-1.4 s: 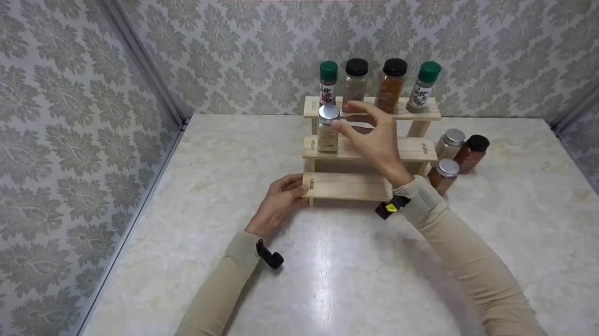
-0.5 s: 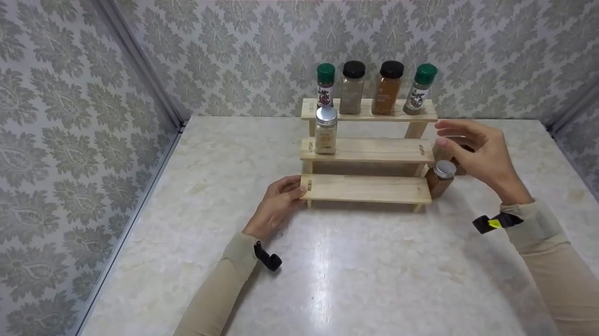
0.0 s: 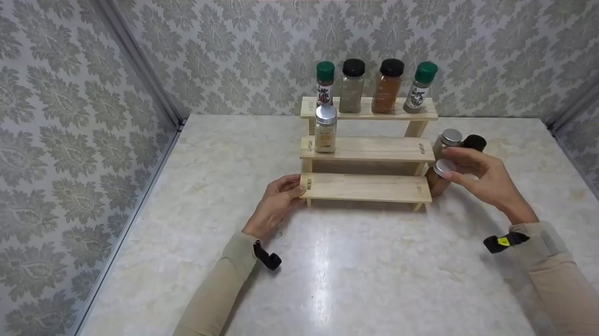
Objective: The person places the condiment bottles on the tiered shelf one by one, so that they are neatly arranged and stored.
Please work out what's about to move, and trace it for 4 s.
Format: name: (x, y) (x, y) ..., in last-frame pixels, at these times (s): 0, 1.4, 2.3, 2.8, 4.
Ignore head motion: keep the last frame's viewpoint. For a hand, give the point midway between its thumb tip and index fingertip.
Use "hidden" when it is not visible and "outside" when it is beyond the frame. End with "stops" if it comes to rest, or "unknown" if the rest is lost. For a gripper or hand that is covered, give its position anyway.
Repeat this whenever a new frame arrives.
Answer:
silver-capped jar of brown spice: (439, 177) (460, 154) (400, 124) (367, 126) (350, 130)
right hand: (440, 161) (461, 138) (397, 105) (364, 110) (346, 114)

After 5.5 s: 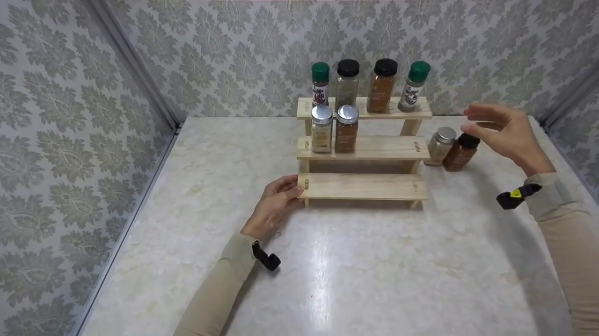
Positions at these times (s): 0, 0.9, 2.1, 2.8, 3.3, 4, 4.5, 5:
black-capped jar of red spice: (461, 152) (461, 152) (487, 130) (451, 118) (410, 119) (384, 129) stops
right hand: (459, 116) (459, 139) (486, 113) (449, 100) (406, 102) (379, 112) (375, 113) (398, 104)

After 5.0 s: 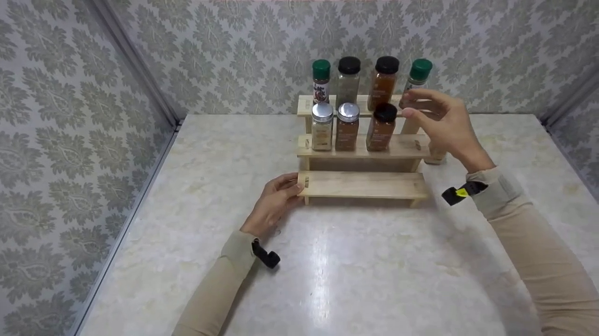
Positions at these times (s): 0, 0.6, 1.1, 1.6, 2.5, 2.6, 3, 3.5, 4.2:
silver-capped jar of beige spice: (437, 151) (437, 151) (437, 151) (440, 143) (445, 140) (448, 137) (456, 127) (445, 120) (417, 121)
right hand: (400, 102) (434, 102) (442, 118) (437, 129) (440, 128) (443, 125) (452, 111) (443, 102) (415, 105)

